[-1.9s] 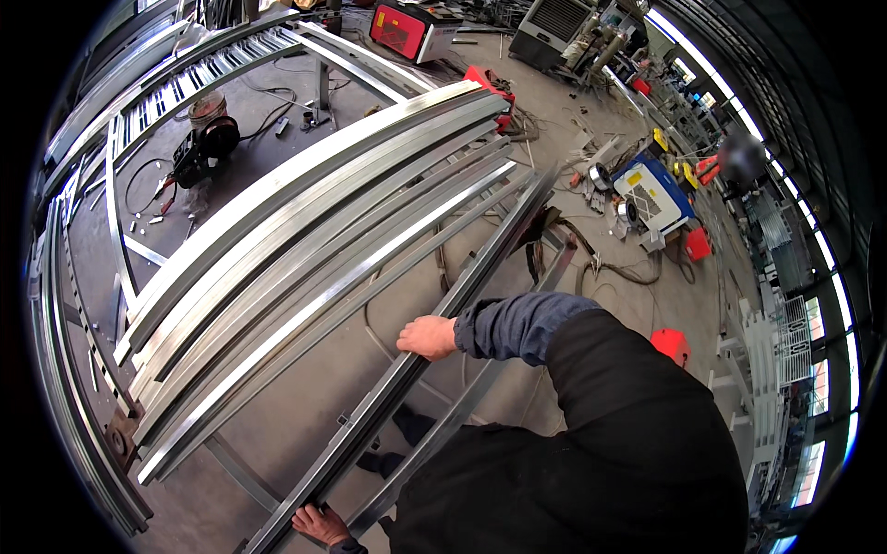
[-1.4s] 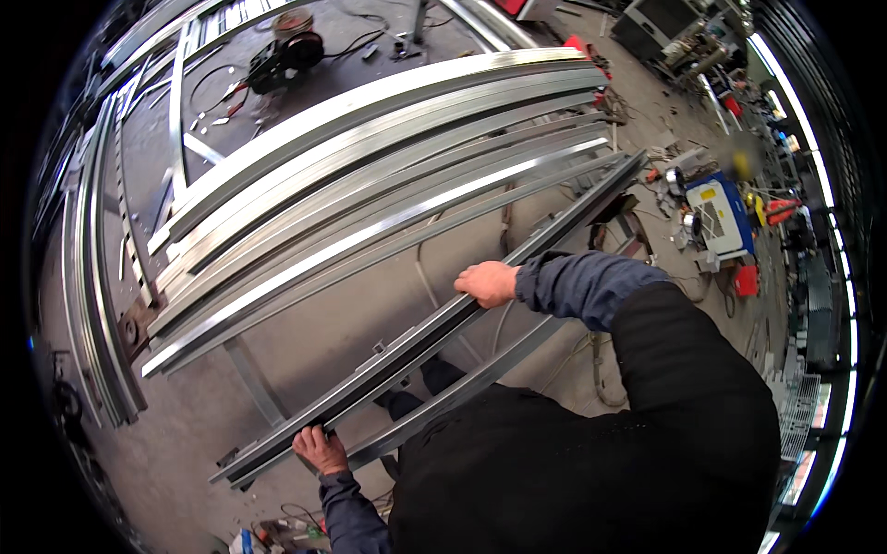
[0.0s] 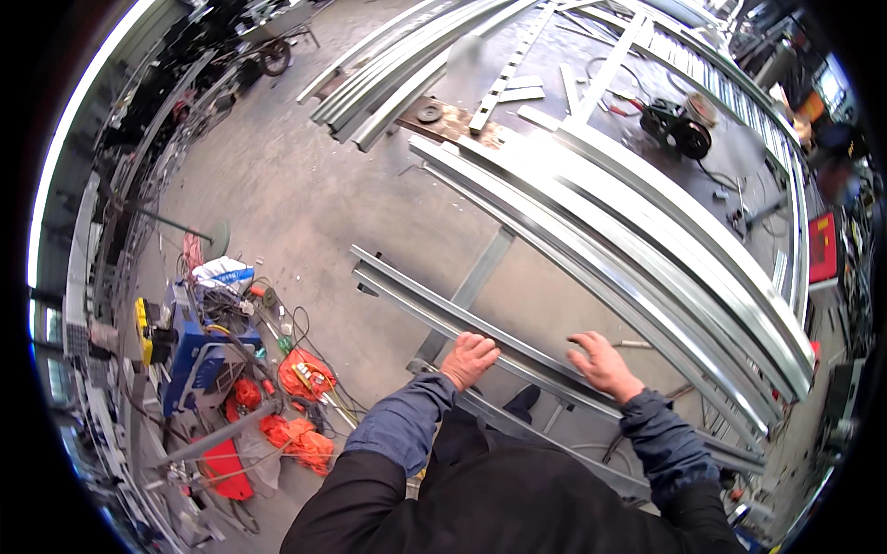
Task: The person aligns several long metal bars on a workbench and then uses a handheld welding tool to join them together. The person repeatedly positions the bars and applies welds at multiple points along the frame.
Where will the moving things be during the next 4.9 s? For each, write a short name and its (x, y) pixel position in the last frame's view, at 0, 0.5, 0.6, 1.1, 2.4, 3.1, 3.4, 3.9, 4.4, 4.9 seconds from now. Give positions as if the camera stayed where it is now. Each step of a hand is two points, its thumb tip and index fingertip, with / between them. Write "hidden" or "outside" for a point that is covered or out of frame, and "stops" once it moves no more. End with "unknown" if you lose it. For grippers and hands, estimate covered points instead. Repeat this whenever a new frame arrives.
pair of long steel bars with small tabs: (520, 359) (499, 343) (500, 344) (513, 352) (517, 353) (513, 350) (497, 347) stops
left hand: (490, 362)/(498, 352) (497, 363)/(502, 358) (497, 363)/(502, 358) (498, 364)/(501, 357) (501, 366)/(508, 355) (500, 365)/(505, 357) (464, 332)/(462, 313) (438, 318)/(446, 297) (437, 306)/(440, 296) (438, 325)/(442, 297)
right hand: (569, 358)/(571, 340) (490, 331)/(493, 325) (492, 332)/(493, 325) (503, 336)/(501, 326) (511, 342)/(511, 333) (506, 339)/(506, 329) (509, 340)/(511, 330) (502, 372)/(513, 324) (514, 377)/(522, 335) (509, 373)/(517, 329)

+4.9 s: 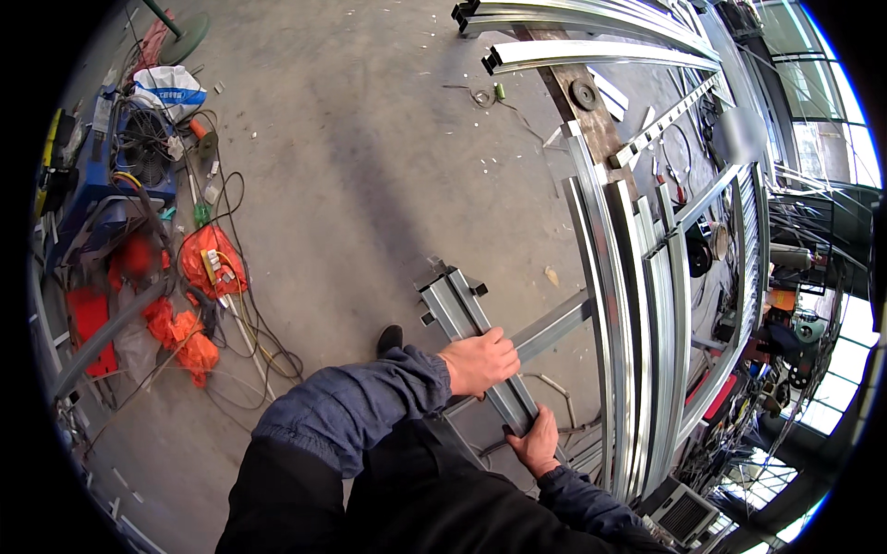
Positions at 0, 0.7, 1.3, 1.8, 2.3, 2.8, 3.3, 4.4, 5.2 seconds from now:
pair of long steel bars with small tabs: (531, 431) (532, 432) (528, 429) (545, 450) (536, 433) (549, 421) (577, 506) (591, 505) (594, 514)
left hand: (482, 384)/(507, 361) (473, 385)/(511, 360) (467, 385)/(510, 360) (467, 380)/(509, 358) (459, 381)/(495, 370) (444, 378)/(466, 345) (554, 501)/(569, 496) (558, 503)/(574, 490) (582, 517)/(595, 515)
right hand: (507, 433)/(538, 402) (505, 425)/(528, 404) (506, 431)/(515, 423) (502, 452)/(517, 441) (487, 496)/(494, 487) (478, 521)/(480, 514) (459, 534)/(458, 530) outside/(482, 553) (561, 551)/(558, 548)

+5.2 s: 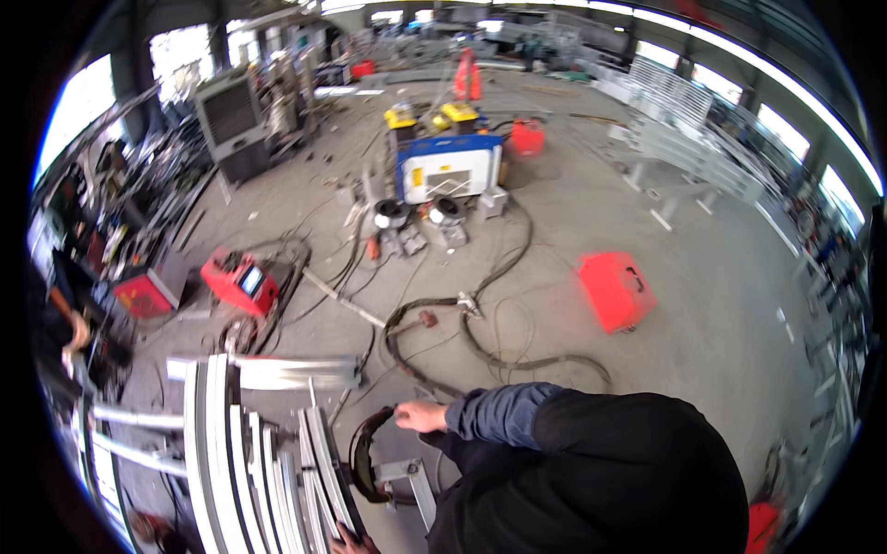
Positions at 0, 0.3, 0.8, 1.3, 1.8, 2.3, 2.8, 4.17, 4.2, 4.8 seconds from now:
pair of long steel bars with small tabs: (341, 526) (348, 538) (346, 531) (343, 528) (330, 504) (329, 501) (357, 532) (349, 530) (349, 529) (349, 538)
steel T-shaped hammer: hidden hidden (257, 412) (257, 412) (257, 412) (257, 412) (257, 412) (384, 356) (379, 355) (284, 350)
left hand: (363, 531)/(338, 522) (369, 538)/(341, 524) (377, 541)/(349, 528) (378, 545)/(352, 532) (371, 538)/(344, 522) (374, 540)/(351, 525) (378, 538)/(356, 524) (374, 529)/(345, 511) (374, 529)/(345, 511) (366, 523)/(337, 505)
right hand: (399, 423)/(401, 417) (325, 405)/(354, 384) (319, 422)/(339, 404) (321, 428)/(343, 417) (316, 389)/(326, 400) (318, 392)/(322, 398) (290, 421)/(279, 410) (400, 360)/(399, 356) (396, 362)/(395, 357) (316, 349)/(299, 346)

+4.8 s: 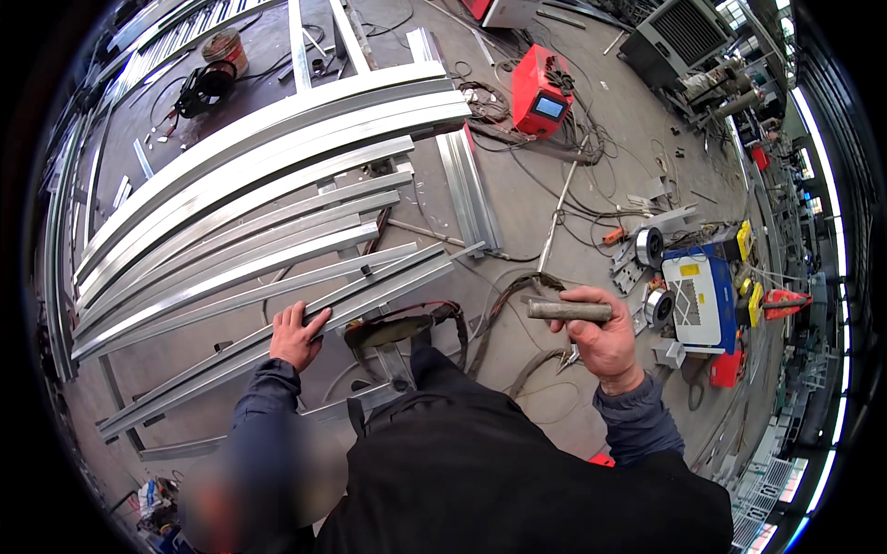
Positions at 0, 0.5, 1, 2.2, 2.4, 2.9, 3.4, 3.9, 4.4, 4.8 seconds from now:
steel T-shaped hammer: (570, 313) (445, 266) (430, 270) (477, 274) (476, 271) (488, 254) (482, 253) (471, 248) (475, 250) (485, 250)
right hand: (564, 330)/(558, 292) (435, 269)/(444, 256) (426, 274)/(431, 260) (487, 294)/(490, 276) (482, 294)/(484, 275) (483, 282)/(482, 264) (479, 280)/(478, 262) (470, 273)/(468, 253) (472, 278)/(471, 256) (481, 280)/(481, 260)

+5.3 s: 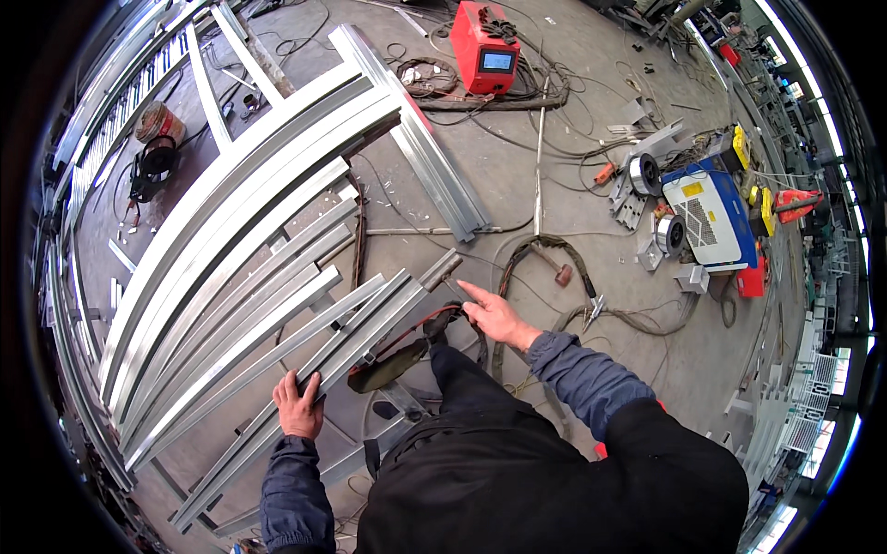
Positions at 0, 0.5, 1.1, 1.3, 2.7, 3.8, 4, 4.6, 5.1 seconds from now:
pair of long steel bars with small tabs: (297, 391) (298, 394) (299, 392) (298, 391) (302, 403) (291, 406) (268, 427) stops
steel T-shaped hammer: (449, 281) (471, 280) (480, 268) (509, 234) (400, 231) (324, 301) (324, 301) hidden hidden
handheld welding gun with sleeved cable: hidden hidden hidden hidden hidden hidden hidden (328, 445) (306, 528)
left hand: (320, 402)/(317, 375) (322, 402)/(318, 375) (323, 400)/(317, 374) (322, 402)/(317, 375) (321, 408)/(319, 382) (323, 399)/(320, 372) (322, 401)/(315, 373) (356, 477)/(368, 463) (382, 517)/(365, 489)
right hand: (465, 305)/(460, 281) (474, 310)/(476, 289) (475, 286)/(473, 270) (491, 227)/(492, 216) (420, 271)/(417, 253) (393, 406)/(384, 400) (362, 398)/(358, 391) (374, 434)/(365, 425) (454, 491)/(413, 474)

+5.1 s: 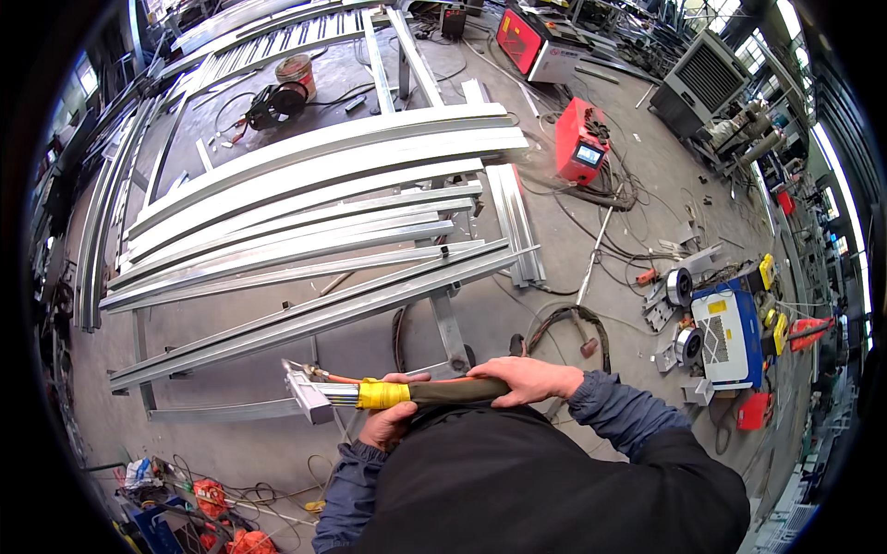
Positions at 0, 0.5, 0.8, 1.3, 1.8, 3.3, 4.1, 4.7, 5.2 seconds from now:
pair of long steel bars with small tabs: (319, 313) (319, 313) (319, 313) (319, 313) (319, 313) (319, 313) (125, 378) stops
handheld welding gun with sleeved cable: (316, 395) (422, 334) (396, 348) (231, 478) (164, 491) (109, 381) stops
left hand: (412, 408)/(407, 378) (474, 358)/(478, 345) (433, 415)/(429, 407) (271, 516)/(268, 501) (179, 514)/(179, 496) (117, 391)/(119, 382) (127, 392)/(118, 379) (121, 391)/(121, 390) (122, 391)/(122, 389)
right hand: (493, 402)/(465, 371) (444, 353)/(418, 328) (412, 378)/(405, 370) (246, 483)/(257, 481) (164, 489)/(180, 489) (114, 397)/(117, 396) (100, 395)/(115, 407) (102, 395)/(110, 397) (103, 389)/(112, 393)

